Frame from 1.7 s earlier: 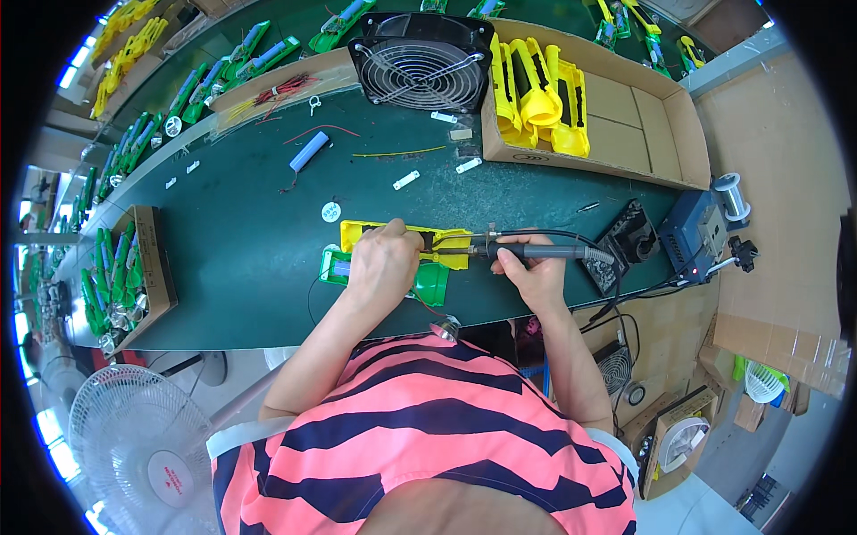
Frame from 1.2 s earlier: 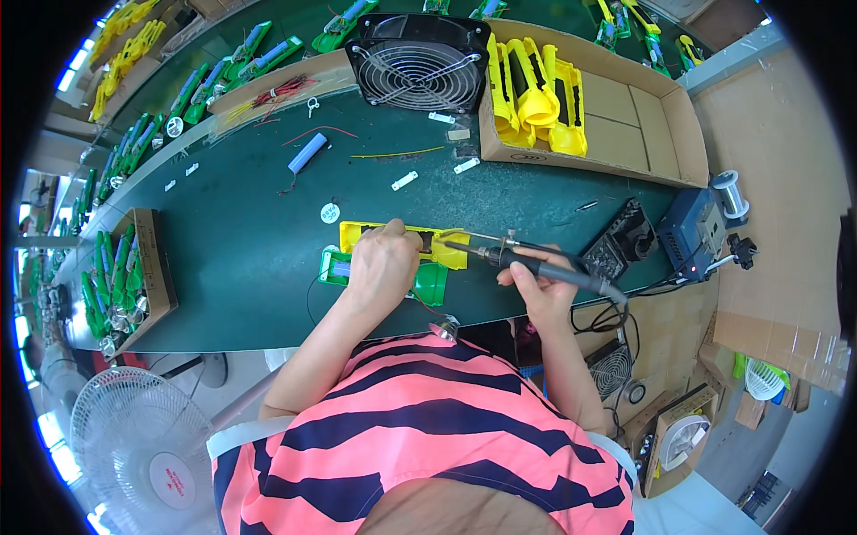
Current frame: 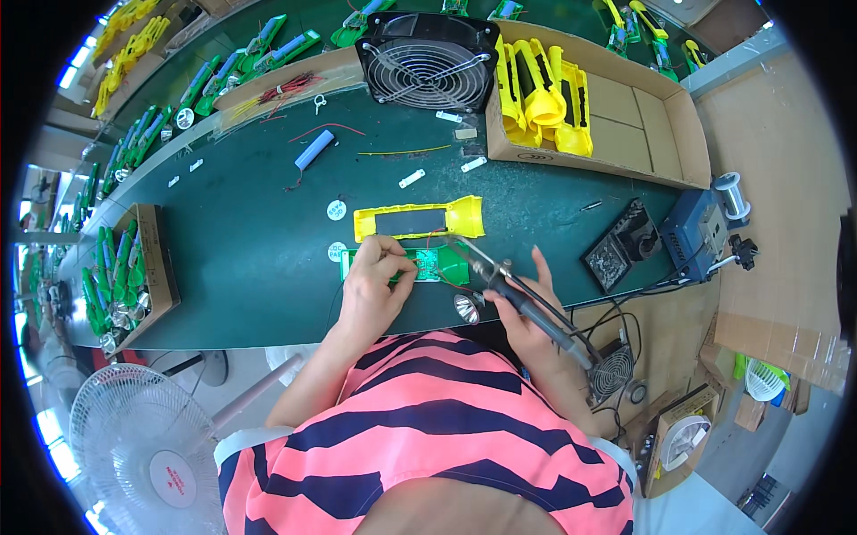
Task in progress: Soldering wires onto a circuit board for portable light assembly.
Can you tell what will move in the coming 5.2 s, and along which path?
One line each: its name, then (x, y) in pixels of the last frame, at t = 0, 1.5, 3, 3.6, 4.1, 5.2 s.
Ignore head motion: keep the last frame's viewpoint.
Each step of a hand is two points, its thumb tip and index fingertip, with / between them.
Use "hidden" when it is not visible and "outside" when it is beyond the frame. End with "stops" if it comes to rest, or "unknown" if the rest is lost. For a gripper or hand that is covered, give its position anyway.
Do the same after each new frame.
soldering iron: (525, 306) (545, 303) (536, 292) (539, 292) (555, 291) (591, 296)
yellow flashlight shell with solar panel: (418, 219) (418, 219) (418, 219) (418, 219) (422, 216) (533, 21)
green flashlight shell with circuit board: (418, 265) (421, 262) (415, 260) (415, 259) (413, 260) (539, 54)
left hand: (411, 275)/(409, 269) (408, 273)/(406, 263) (405, 286)/(417, 277) (404, 284)/(415, 274) (370, 220)/(376, 195) (485, 44)/(461, 3)
right hand: (493, 298)/(503, 279) (513, 292)/(522, 278) (502, 287)/(506, 277) (509, 285)/(510, 275) (525, 283)/(528, 270) (569, 282)/(574, 274)

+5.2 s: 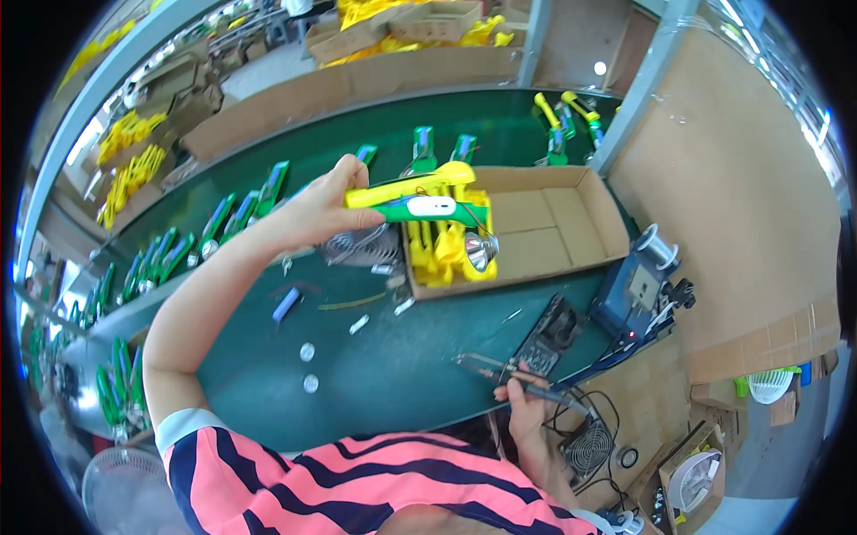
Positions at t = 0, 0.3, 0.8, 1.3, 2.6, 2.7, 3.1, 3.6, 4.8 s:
soldering iron: (533, 388) (545, 385) (548, 381) (549, 379) (561, 378) (564, 379) (559, 312) (510, 237) (459, 389)
yellow flashlight shell with solar panel: (410, 185) (473, 89) (571, 25) (551, 11) hidden hidden hidden hidden hidden
green flashlight shell with circuit board: (422, 210) (480, 110) (584, 62) (568, 49) hidden hidden hidden hidden hidden
green flashlight shell with circuit board: (463, 150) (463, 150) (463, 150) (463, 150) (463, 150) (480, 153) (481, 113) (371, 408) (375, 420)
yellow flashlight shell with solar panel: hidden hidden hidden hidden hidden hidden (473, 230) (480, 225) (395, 388)
left hand: (376, 220)/(355, 188) (443, 112)/(429, 86) (528, 49)/(497, 9) (506, 33)/outside (472, 160)/(485, 160) (477, 169)/(481, 167) (448, 134)/(466, 98) (369, 430)/(365, 391) (345, 388)/(345, 385)
right hand: (509, 382)/(514, 373) (519, 377)/(520, 369) (520, 372)/(527, 359) (527, 371)/(533, 362) (541, 368)/(548, 359) (543, 368)/(552, 360) (531, 299)/(546, 279) (507, 237)/(509, 220) (453, 379)/(446, 369)

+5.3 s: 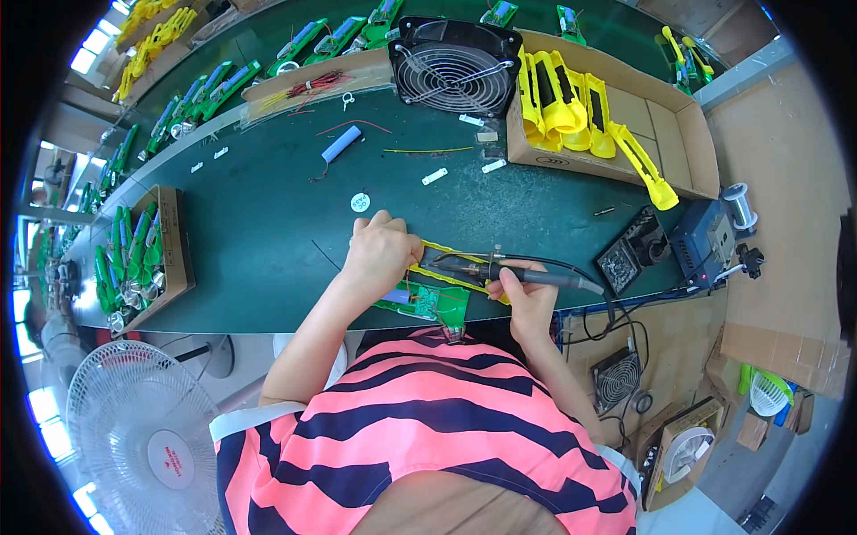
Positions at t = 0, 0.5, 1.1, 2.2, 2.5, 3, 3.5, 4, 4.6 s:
soldering iron: (525, 276) (523, 272) (539, 300) (516, 289) (546, 293) (558, 264) (554, 272) (492, 304) (500, 296)
yellow flashlight shell with solar panel: (458, 269) (453, 267) (460, 271) (449, 263) (444, 259) (448, 262) (449, 261) (450, 261) (442, 252)
left hand: (409, 258)/(412, 257) (409, 259)/(412, 257) (408, 257)/(408, 257) (448, 282)/(453, 278) (442, 263)/(444, 263) (446, 266)/(445, 265) unknown
right hand: (502, 271)/(502, 264) (490, 269)/(492, 262) (516, 295)/(531, 274) (490, 292)/(505, 250) (512, 286)/(519, 263) (527, 266)/(529, 258) (523, 275)/(525, 266) (462, 330)/(485, 276) (467, 316)/(489, 264)

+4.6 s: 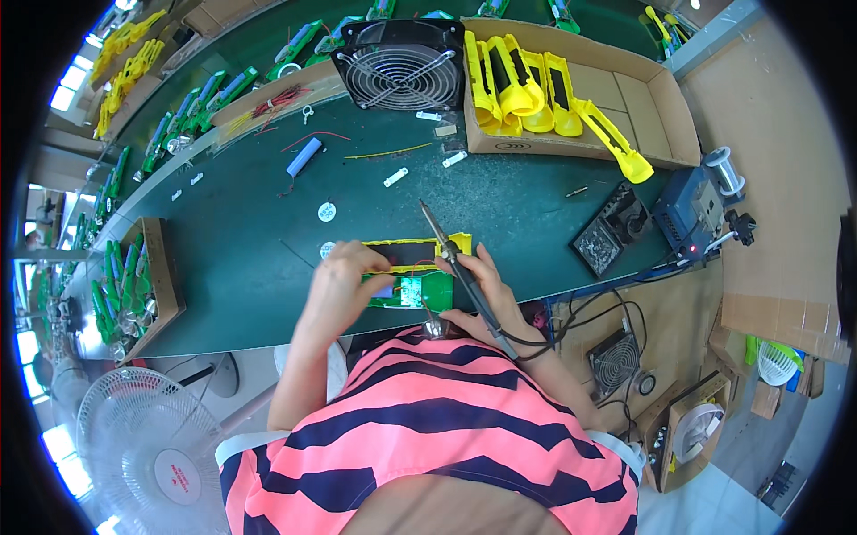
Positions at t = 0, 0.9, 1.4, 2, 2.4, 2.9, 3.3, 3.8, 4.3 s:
soldering iron: (473, 290) (529, 312) (520, 306) (539, 303) (532, 314) (530, 310) (533, 309) (529, 307) (529, 299)
left hand: (387, 275)/(381, 267) (403, 285)/(398, 281) (406, 286)/(400, 283) (405, 283)/(399, 279) (401, 283)/(392, 271) (359, 278)/(362, 264) (403, 299)/(410, 290) stops
right hand: (443, 313)/(457, 260) (495, 308)/(504, 292) (484, 303)/(496, 282) (502, 300)/(513, 280) (491, 306)/(498, 290) (495, 304)/(501, 288) (497, 303)/(505, 289) (494, 302)/(500, 291) (495, 296)/(502, 283)

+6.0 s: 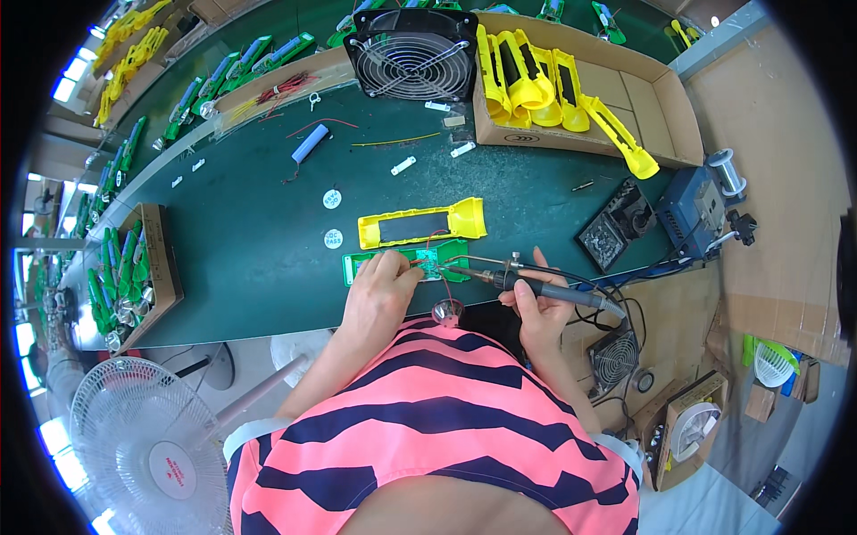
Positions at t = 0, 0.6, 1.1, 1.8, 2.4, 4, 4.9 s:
soldering iron: (546, 289) (546, 288) (535, 286) (530, 289) (553, 285) (686, 305) (718, 293)
green flashlight shell with circuit board: (411, 263) (411, 263) (411, 263) (411, 263) (411, 263) outside (572, 18)
yellow flashlight shell with solar panel: (420, 225) (420, 225) (420, 225) (420, 225) (420, 225) outside outside
green flashlight shell with circuit board: hidden hidden hidden hidden hidden (575, 31) (604, 45)
right hand: (513, 286)/(518, 271) (513, 284)/(517, 271) (498, 285)/(505, 272) (497, 284)/(504, 272) (519, 281)/(526, 268) (674, 290)/(669, 303) (710, 278)/(708, 280)

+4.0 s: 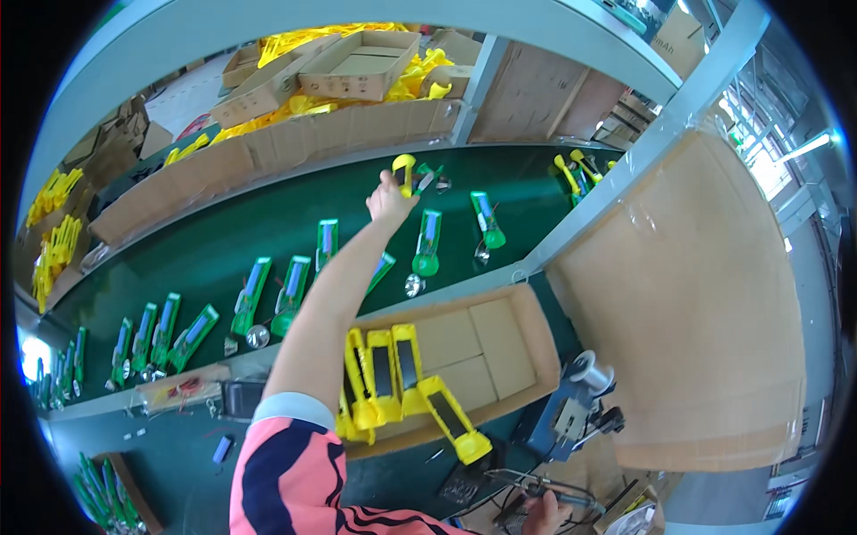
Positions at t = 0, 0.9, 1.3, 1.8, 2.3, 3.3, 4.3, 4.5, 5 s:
soldering iron: (557, 496) (584, 485) (583, 477) (591, 482) (585, 481) (546, 486) (530, 516) (541, 525) (537, 502)
green flashlight shell with circuit board: (423, 181) (429, 217) stops
yellow flashlight shell with solar panel: (404, 175) (419, 203) stops
green flashlight shell with circuit board: (427, 242) (458, 249) (348, 213) (317, 228) (268, 258) (67, 434) hidden hidden hidden
green flashlight shell with circuit board: (291, 294) (291, 294) (291, 294) (291, 294) (269, 289) (86, 468) hidden hidden hidden
green flashlight shell with circuit board: hidden hidden hidden hidden (156, 337) (156, 337) (156, 337) (156, 337) (172, 326)
left hand: (413, 203)/(386, 182) (447, 268)/(436, 229) (355, 242)/(333, 223) (318, 255)/(301, 217) (274, 302)/(243, 251) (86, 443)/(80, 432) (107, 429)/(100, 426) (108, 438)/(96, 428) (181, 291)/(172, 296)
right hand: (543, 490)/(542, 498) (573, 478)/(575, 474) (571, 469)/(572, 465) (579, 474)/(577, 472) (579, 474)/(577, 468) (535, 485)/(536, 475) (517, 513)/(518, 502) (524, 517)/(526, 506) (526, 499)/(535, 485)

